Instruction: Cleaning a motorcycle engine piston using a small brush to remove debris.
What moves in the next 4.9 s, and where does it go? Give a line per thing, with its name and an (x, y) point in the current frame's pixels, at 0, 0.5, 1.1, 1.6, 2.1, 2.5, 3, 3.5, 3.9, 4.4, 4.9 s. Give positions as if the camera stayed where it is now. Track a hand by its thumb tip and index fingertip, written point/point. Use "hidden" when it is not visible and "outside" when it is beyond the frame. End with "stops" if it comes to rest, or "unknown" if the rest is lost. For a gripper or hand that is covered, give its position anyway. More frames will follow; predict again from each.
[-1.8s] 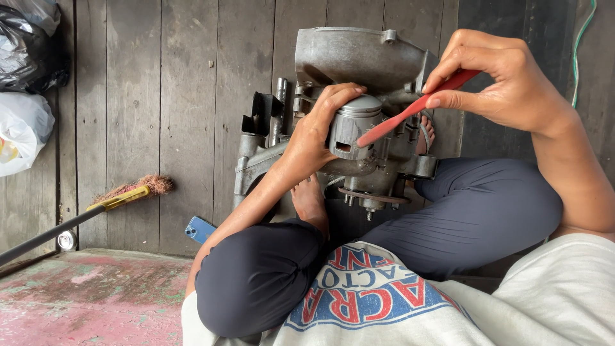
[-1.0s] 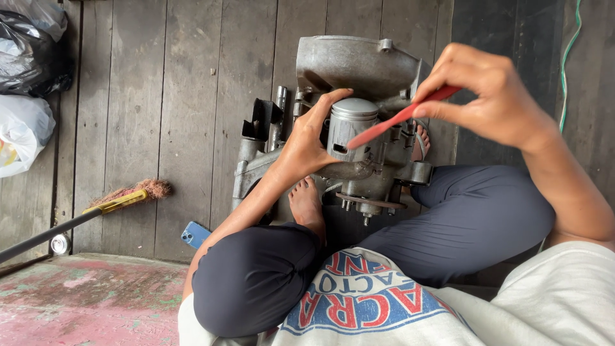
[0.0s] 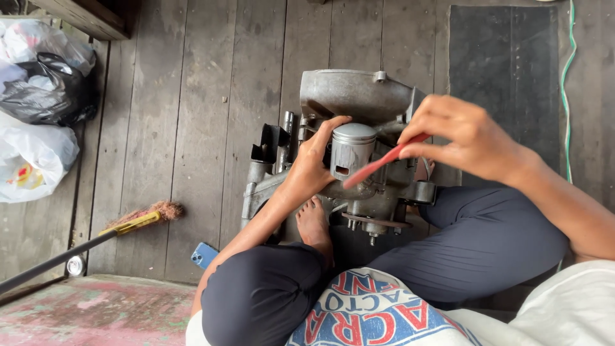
small red brush: (386, 159) (394, 138) (380, 165) (400, 136) (399, 142) (399, 141) (390, 154) (411, 123) (412, 122) (390, 151) (388, 150)
right hand: (408, 152)/(406, 141) (409, 140)/(409, 126) (397, 151)/(399, 144) (416, 131)/(416, 123) (413, 139)/(413, 129) (412, 140)/(412, 129) (405, 146)/(406, 135) (422, 121)/(424, 110) (420, 122)/(423, 110) (405, 142)/(406, 135) (406, 137)/(405, 135)

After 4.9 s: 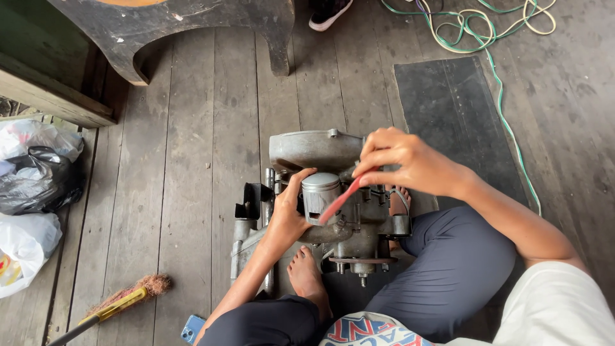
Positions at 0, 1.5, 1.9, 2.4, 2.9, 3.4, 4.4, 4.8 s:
small red brush: (349, 191) (361, 169) (359, 176) (350, 194) (355, 185) (351, 191) (356, 188) (358, 178)
right hand: (362, 179)/(361, 177) (368, 170)/(366, 156) (367, 177)/(366, 162) (359, 188)/(360, 174) (364, 184)/(365, 170) (362, 182)/(364, 177) (366, 181)/(367, 162) (367, 174)/(369, 167)

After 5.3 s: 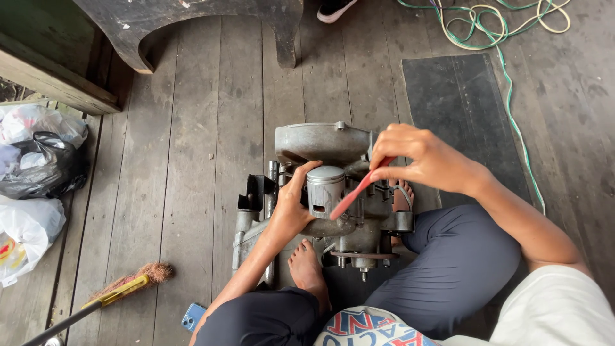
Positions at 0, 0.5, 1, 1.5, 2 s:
small red brush: (361, 185) (362, 169) (359, 181) (362, 171) (358, 174)

